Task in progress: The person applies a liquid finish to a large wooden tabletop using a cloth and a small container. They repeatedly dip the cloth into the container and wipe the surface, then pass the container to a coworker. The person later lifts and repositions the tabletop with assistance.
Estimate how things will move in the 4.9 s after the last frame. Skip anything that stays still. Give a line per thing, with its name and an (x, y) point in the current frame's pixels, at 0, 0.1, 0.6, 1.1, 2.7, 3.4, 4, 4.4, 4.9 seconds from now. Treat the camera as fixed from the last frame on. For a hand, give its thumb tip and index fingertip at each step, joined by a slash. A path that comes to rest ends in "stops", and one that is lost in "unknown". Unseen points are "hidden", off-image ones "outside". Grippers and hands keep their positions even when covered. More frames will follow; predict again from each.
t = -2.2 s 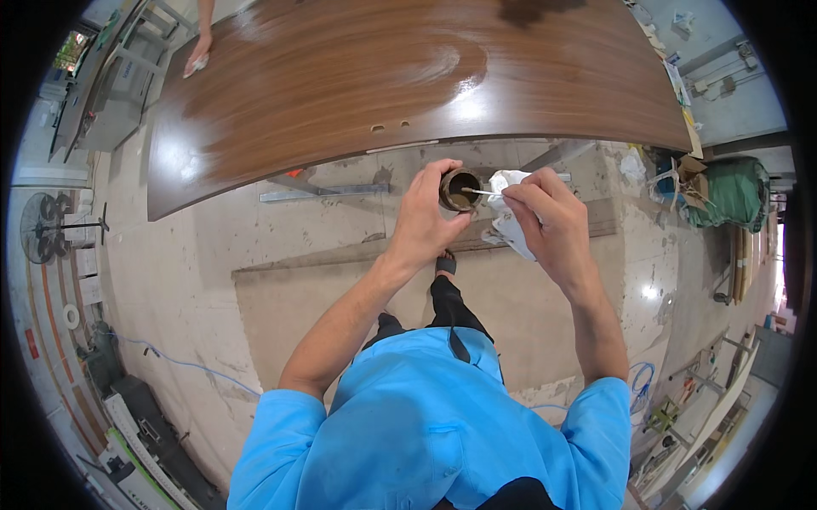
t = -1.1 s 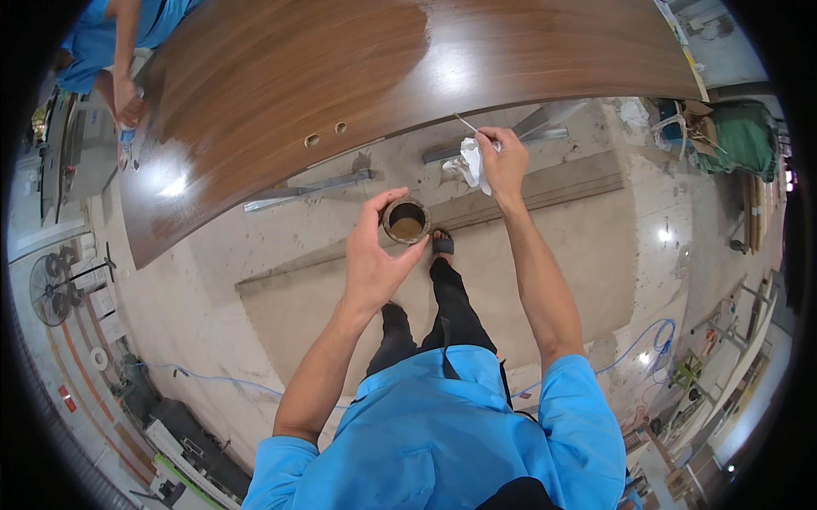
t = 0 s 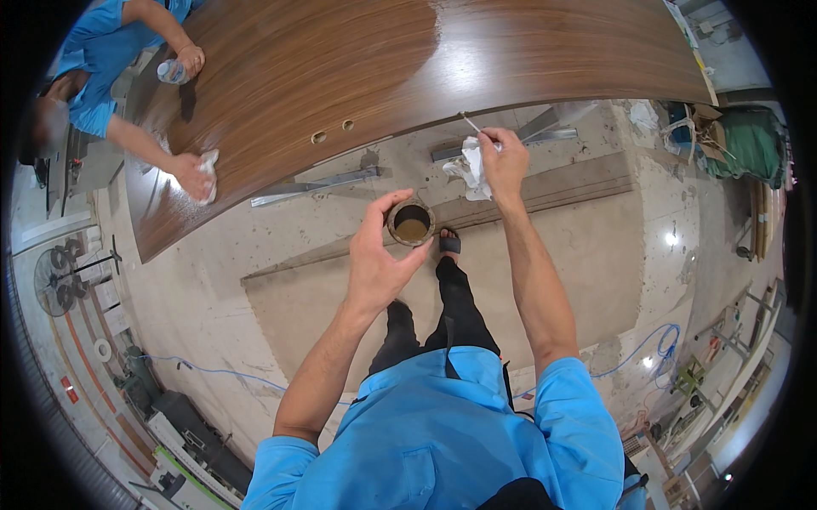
small glass jar of brown stain: (411, 223) (411, 224) (408, 232) (399, 233) (356, 267) (364, 249) (359, 235) (336, 236) (386, 242)
thin white touch-up brush: (475, 126) (469, 129) (517, 110) (482, 139) (404, 199) (581, 114) (531, 101) (480, 38) (411, 132)
white cloth rag: (470, 168) (467, 170) (470, 150) (431, 165) (402, 237) (545, 134) (479, 162) (520, 32) (444, 85)
left hand: (424, 241)/(405, 196) (424, 241)/(405, 197) (422, 249)/(403, 204) (414, 252)/(392, 207) (381, 287)/(340, 240) (390, 265)/(351, 219) (392, 243)/(345, 203) (362, 244)/(316, 211) (418, 237)/(361, 233)
right hand: (484, 135)/(484, 131) (479, 137)/(479, 133) (510, 119)/(508, 119) (477, 146)/(474, 146) (403, 210)/(400, 208) (585, 124)/(581, 122) (529, 117)/(522, 117) (497, 43)/(493, 35) (437, 122)/(421, 121)

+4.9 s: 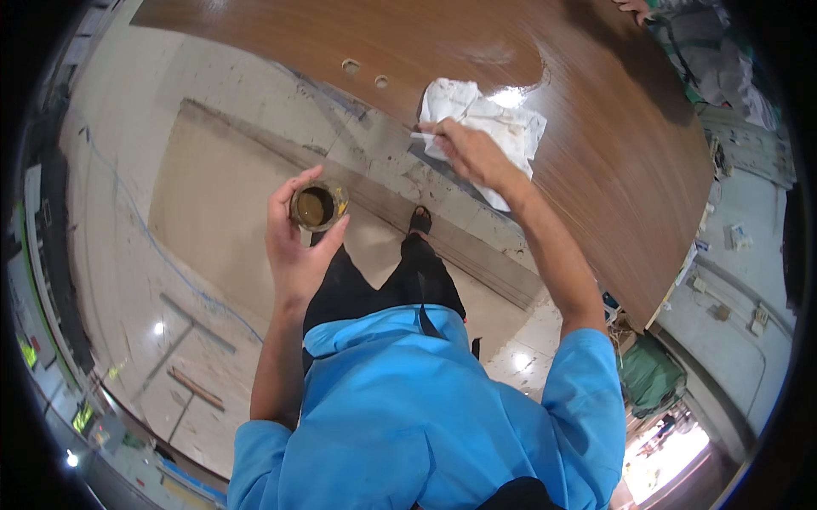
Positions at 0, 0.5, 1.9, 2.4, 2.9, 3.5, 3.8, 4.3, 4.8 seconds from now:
small glass jar of brown stain: (318, 205) (366, 192) (386, 201) (417, 176) (403, 177) (401, 178) (401, 179) (402, 180) (346, 198)
thin white touch-up brush: (420, 134) (497, 157) (399, 220) (462, 193) (466, 181) (467, 182) (467, 181) (467, 182) (485, 222)
white cloth rag: (483, 130) (541, 161) (390, 269) (437, 220) (442, 211) (439, 210) (438, 215) (437, 210) (429, 228)
left hand: (344, 223)/(306, 180) (394, 208)/(355, 165) (378, 219)/(392, 172) (417, 193)/(425, 153) (410, 195)/(415, 153) (407, 197)/(411, 154) (407, 197)/(411, 155) (407, 198)/(411, 156) (354, 218)/(350, 171)
right hand: (446, 148)/(436, 134) (530, 156)/(528, 156) (409, 240)/(411, 237) (460, 212)/(463, 209) (464, 197)/(468, 194) (464, 197)/(468, 194) (464, 196)/(468, 193) (465, 196)/(468, 194) (473, 227)/(469, 223)

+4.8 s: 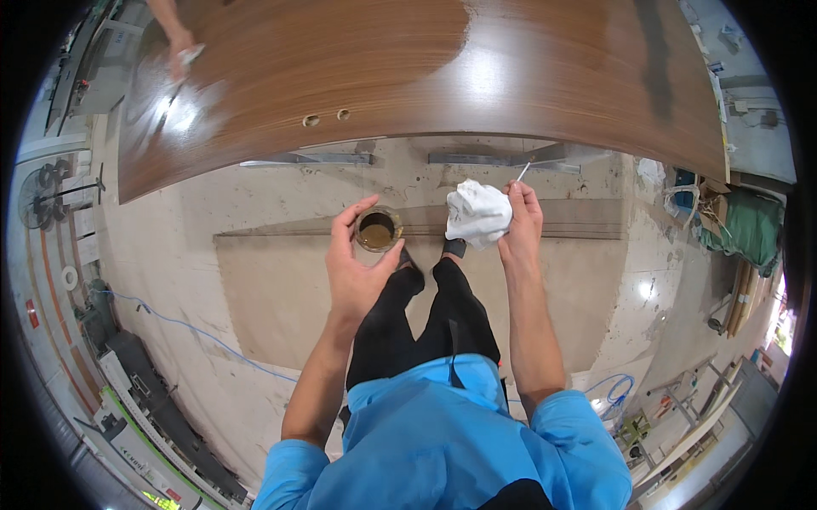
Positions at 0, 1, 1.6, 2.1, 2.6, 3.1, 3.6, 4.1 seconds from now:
small glass jar of brown stain: (378, 229) (247, 242) (236, 258) (218, 252) (219, 258) (234, 263) (238, 260) (230, 258)
thin white touch-up brush: (522, 175) (500, 190) (409, 160) (325, 160) (356, 149) (385, 141) (356, 151) (345, 151)
white cloth rag: (477, 213) (441, 210) (394, 168) (318, 200) (328, 197) (350, 183) (345, 190) (322, 198)
left hand: (397, 243)/(366, 204) (263, 257)/(241, 218) (255, 272)/(226, 236) (234, 263)/(210, 233) (231, 272)/(215, 241) (247, 278)/(229, 245) (250, 276)/(234, 242) (242, 273)/(226, 241)
right hand: (515, 186)/(510, 185) (483, 192)/(484, 186) (409, 167)/(409, 163) (327, 174)/(329, 170) (353, 164)/(357, 160) (381, 156)/(384, 151) (366, 162)/(370, 157) (344, 165)/(347, 161)

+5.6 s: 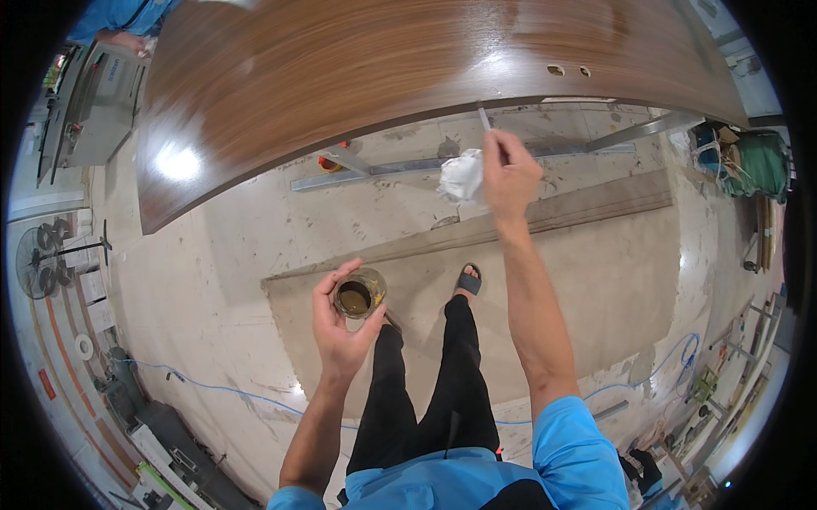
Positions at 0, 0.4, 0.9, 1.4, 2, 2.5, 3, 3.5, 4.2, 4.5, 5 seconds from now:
small glass jar of brown stain: (357, 293) (343, 292) (321, 297) (314, 296) (296, 298) (281, 278) (303, 285) (363, 254) (359, 274) (351, 278) (329, 289)
thin white touch-up brush: (485, 121) (436, 132) (478, 119) (428, 128) (334, 173) (271, 290) (300, 293) (393, 249) (476, 123) (473, 123) (400, 141)
white cloth rag: (462, 177) (446, 183) (442, 185) (421, 199) (345, 220) (302, 325) (320, 331) (417, 293) (466, 182) (446, 187) (408, 191)
left hand: (383, 309)/(344, 269) (368, 304)/(330, 268) (347, 309)/(306, 276) (338, 307)/(299, 274) (317, 299)/(278, 274) (297, 288)/(263, 258) (316, 295)/(286, 263) (382, 268)/(356, 230) (379, 286)/(350, 250) (370, 292)/(342, 254) (348, 303)/(318, 268)
right hand: (480, 141)/(481, 138) (458, 142)/(458, 137) (470, 140)/(470, 134) (432, 142)/(433, 139) (344, 184)/(347, 181) (288, 296)/(289, 293) (315, 304)/(316, 299) (409, 260)/(408, 253) (476, 141)/(478, 138) (468, 141)/(471, 137) (412, 151)/(413, 148)

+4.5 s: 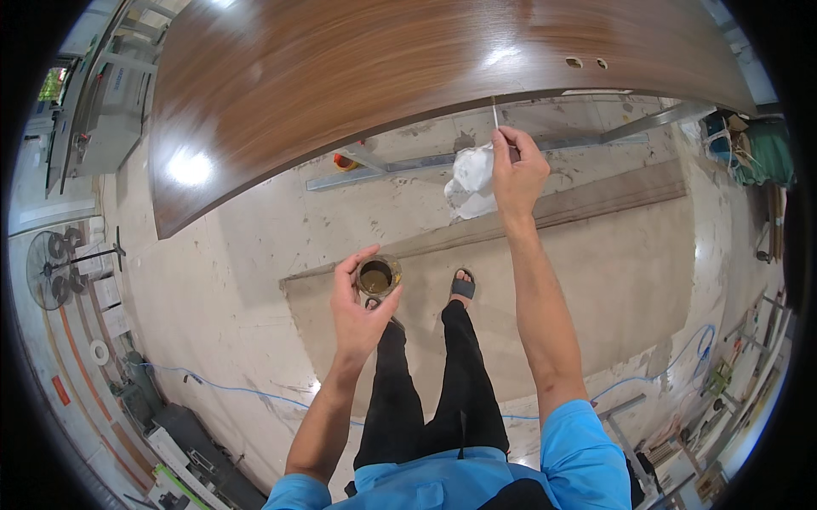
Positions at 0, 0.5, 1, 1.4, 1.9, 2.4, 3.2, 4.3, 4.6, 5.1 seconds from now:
small glass jar of brown stain: (378, 275) (355, 288) (330, 300) (313, 306) (292, 314) (279, 312) (311, 292) (313, 300) (314, 297) (296, 307)
thin white touch-up brush: (495, 116) (423, 136) (395, 141) (354, 162) (370, 146) (374, 143) (534, 110) (475, 168) (513, 130) (349, 170)
white cloth rag: (471, 181) (433, 186) (389, 197) (354, 205) (358, 209) (360, 217) (491, 173) (438, 169) (465, 162) (345, 205)
left hand: (397, 289)/(368, 252) (375, 301)/(343, 266) (353, 312)/(318, 279) (334, 318)/(302, 288) (312, 323)/(280, 297) (299, 321)/(268, 296) (332, 304)/(298, 269) (335, 310)/(303, 277) (336, 310)/(301, 277) (317, 316)/(281, 288)
right hand: (491, 135)/(493, 130) (436, 146)/(436, 142) (404, 157)/(406, 150) (364, 171)/(365, 167) (375, 162)/(378, 157) (372, 161)/(375, 155) (525, 127)/(525, 124) (470, 167)/(467, 159) (505, 141)/(501, 132) (360, 178)/(358, 176)

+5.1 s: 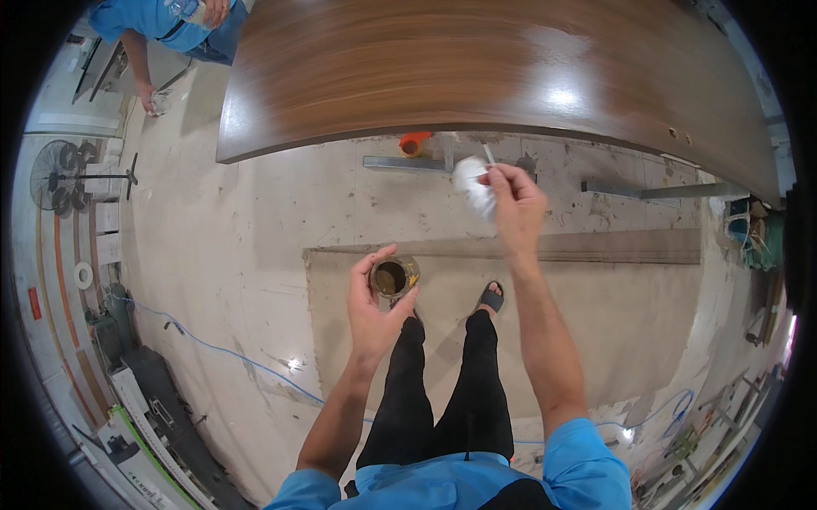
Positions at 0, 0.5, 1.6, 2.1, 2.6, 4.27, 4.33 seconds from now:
small glass jar of brown stain: (393, 277) (322, 293) (300, 294) (294, 294) (287, 295) (265, 291) (264, 292)
thin white touch-up brush: (489, 154) (436, 146) (422, 137) (380, 143) (395, 152) (410, 143) (418, 143)
white cloth rag: (474, 186) (410, 203) (408, 190) (354, 195) (355, 204) (365, 201) (370, 202)
left hand: (414, 291)/(382, 252) (346, 304)/(311, 271) (321, 305)/(291, 273) (316, 305)/(284, 274) (308, 305)/(279, 275) (290, 304)/(264, 268) (284, 307)/(258, 270)
right hand: (501, 166)/(494, 163) (440, 157)/(436, 154) (432, 155)/(428, 152) (387, 160)/(387, 155) (398, 171)/(397, 168) (395, 160)/(398, 156) (409, 159)/(412, 156)

